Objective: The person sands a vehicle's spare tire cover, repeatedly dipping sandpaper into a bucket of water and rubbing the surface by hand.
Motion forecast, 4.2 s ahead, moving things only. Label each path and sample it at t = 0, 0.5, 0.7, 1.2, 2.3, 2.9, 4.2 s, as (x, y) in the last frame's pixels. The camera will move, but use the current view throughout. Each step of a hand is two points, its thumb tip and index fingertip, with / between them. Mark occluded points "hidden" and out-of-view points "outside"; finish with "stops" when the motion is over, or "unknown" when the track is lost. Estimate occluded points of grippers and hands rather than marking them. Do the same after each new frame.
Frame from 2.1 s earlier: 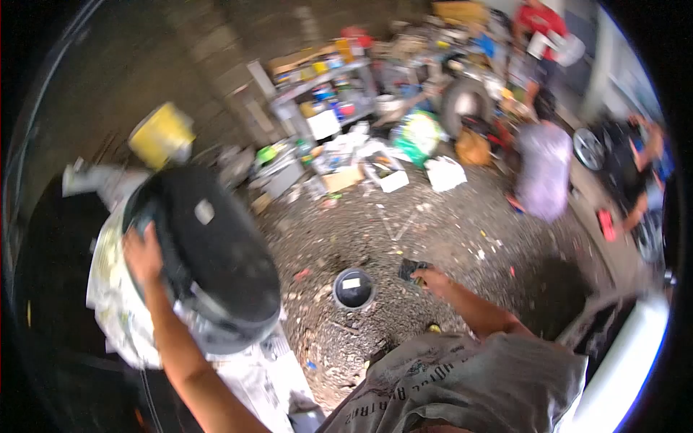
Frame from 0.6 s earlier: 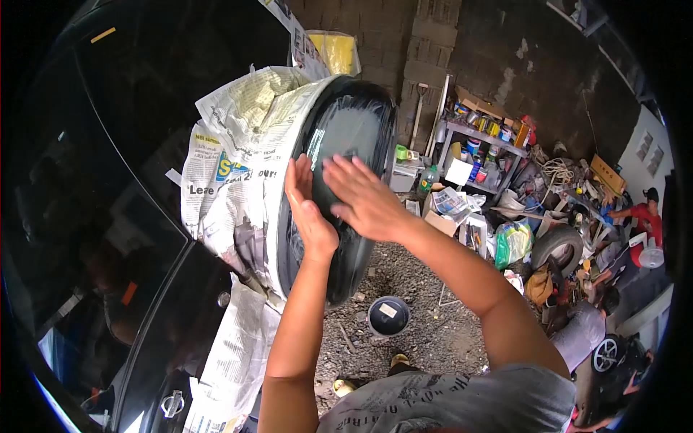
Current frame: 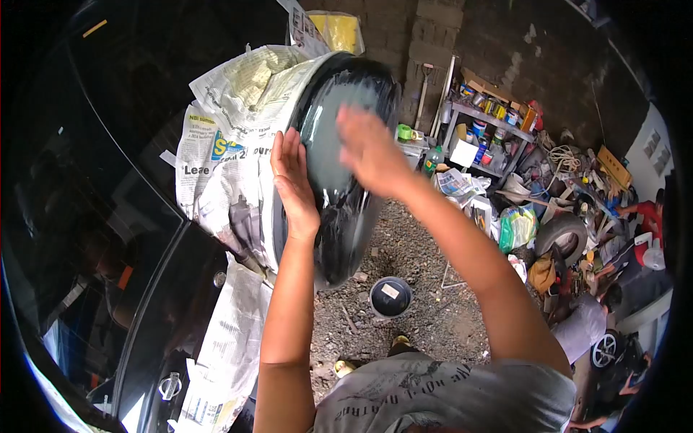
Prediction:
left hand: (271, 180)/(280, 132) (300, 179)/(293, 132) (299, 179)/(296, 131) (288, 173)/(301, 126) (363, 111)/(357, 85) (365, 110)/(357, 85) (370, 111)/(358, 82)
right hand: (342, 153)/(342, 117) (357, 94)/(364, 73) (333, 200)/(334, 160) (319, 258)/(327, 222) (333, 261)/(355, 227) (321, 286)/(337, 255) (339, 260)/(359, 233)

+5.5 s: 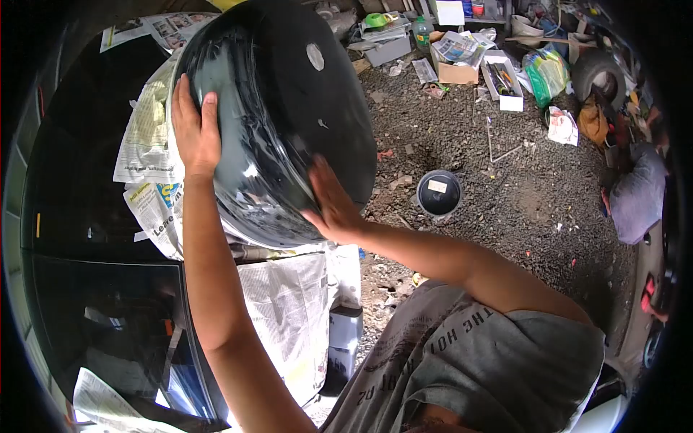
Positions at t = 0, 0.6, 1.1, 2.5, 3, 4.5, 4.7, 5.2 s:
right hand: (303, 211)/(314, 167) (337, 244)/(344, 207) (321, 244)/(331, 210) (273, 235)/(282, 201) (276, 238)/(282, 202) (277, 232)/(278, 197) (297, 243)/(305, 221) (294, 243)/(302, 217)

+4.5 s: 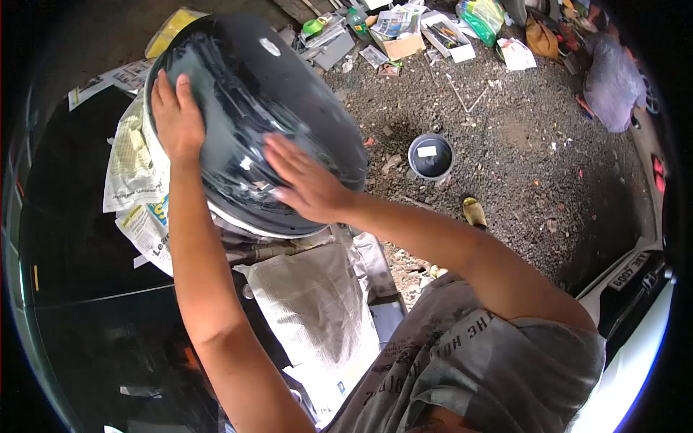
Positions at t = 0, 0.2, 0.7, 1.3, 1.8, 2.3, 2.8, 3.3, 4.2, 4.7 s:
dark gray piece of sandpaper: hidden hidden hidden (451, 172) (493, 146) (487, 151) (481, 171) (478, 176) (484, 167) (483, 171)
left hand: (183, 76)/(160, 72) (185, 75)/(162, 71) (184, 76)/(161, 71) (272, 127)/(204, 155) (318, 162)/(270, 196) (386, 187)/(356, 202) (483, 184)/(470, 179) (477, 184)/(471, 186) (483, 179)/(469, 179) (485, 174)/(479, 175)
right hand: (280, 193)/(269, 146) (307, 216)/(306, 178) (303, 211)/(302, 171) (455, 179)/(449, 166) (500, 137)/(492, 143) (494, 146)/(488, 149) (482, 164)/(476, 165) (493, 180)/(481, 176) (484, 152)/(484, 151) (480, 163)/(477, 161)

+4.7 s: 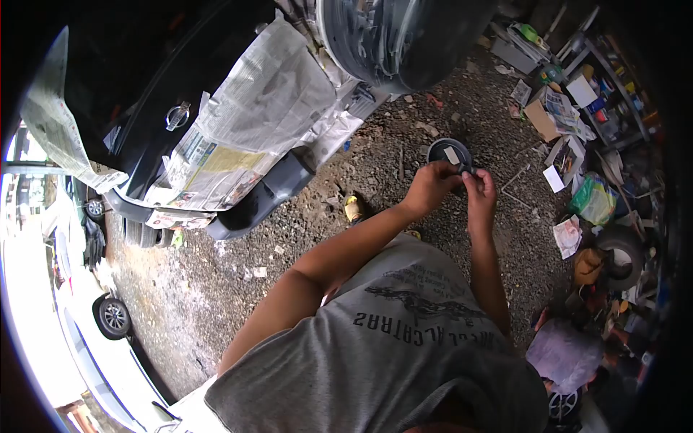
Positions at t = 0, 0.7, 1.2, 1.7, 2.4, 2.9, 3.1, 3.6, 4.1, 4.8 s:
dark gray piece of sandpaper: (462, 179) (453, 174) (464, 135) (420, 45) hidden hidden hidden (404, 53) (401, 35) hidden
left hand: (460, 180)/(457, 176) (446, 166)/(444, 163) (454, 138)/(459, 129) outside unknown
right hand: (468, 172)/(468, 171) (457, 170)/(458, 168) (468, 136)/(470, 131) (417, 44)/(424, 45) outside (409, 10)/(414, 12) (405, 22)/(409, 24) (395, 53)/(401, 53) (392, 41)/(401, 32) (402, 29)/(407, 25)

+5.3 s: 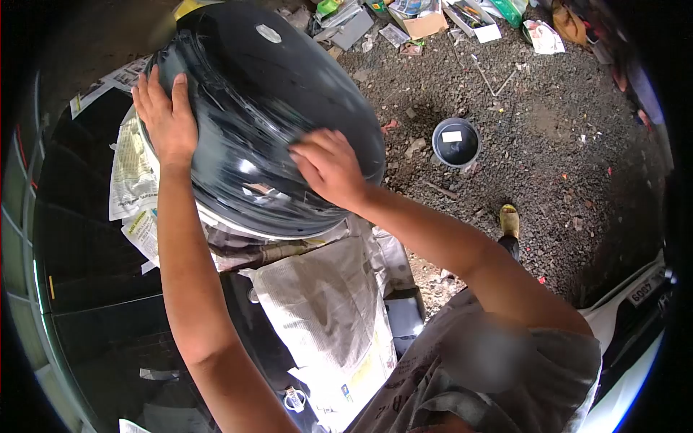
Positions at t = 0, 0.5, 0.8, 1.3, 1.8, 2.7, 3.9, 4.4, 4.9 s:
dark gray piece of sandpaper: hidden hidden hidden (267, 171) (287, 160) (318, 143) (331, 155) (351, 169) hidden
right hand: (300, 158)/(299, 154) (291, 153)/(289, 147) (301, 161)/(299, 154) (275, 177)/(274, 165) (334, 205)/(336, 201) (309, 155)/(312, 136) (314, 159)/(324, 146) (336, 174)/(346, 157) (325, 138)/(272, 132)

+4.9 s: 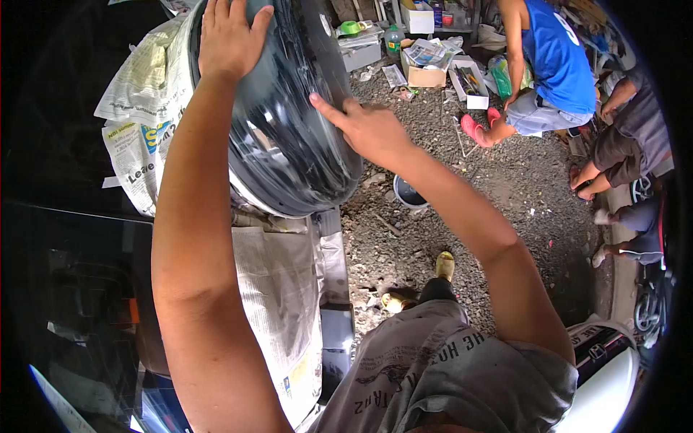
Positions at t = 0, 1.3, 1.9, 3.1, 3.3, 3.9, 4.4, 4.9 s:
dark gray piece of sandpaper: hidden hidden hidden (350, 134) (366, 207) (447, 221) (473, 195) (444, 210)
right hand: (351, 125)/(315, 98) (363, 170)/(335, 140) (367, 179)/(349, 147) (336, 135)/(346, 131) (360, 201)/(366, 187) (440, 216)/(440, 211) (471, 184)/(469, 189) (444, 202)/(442, 203)

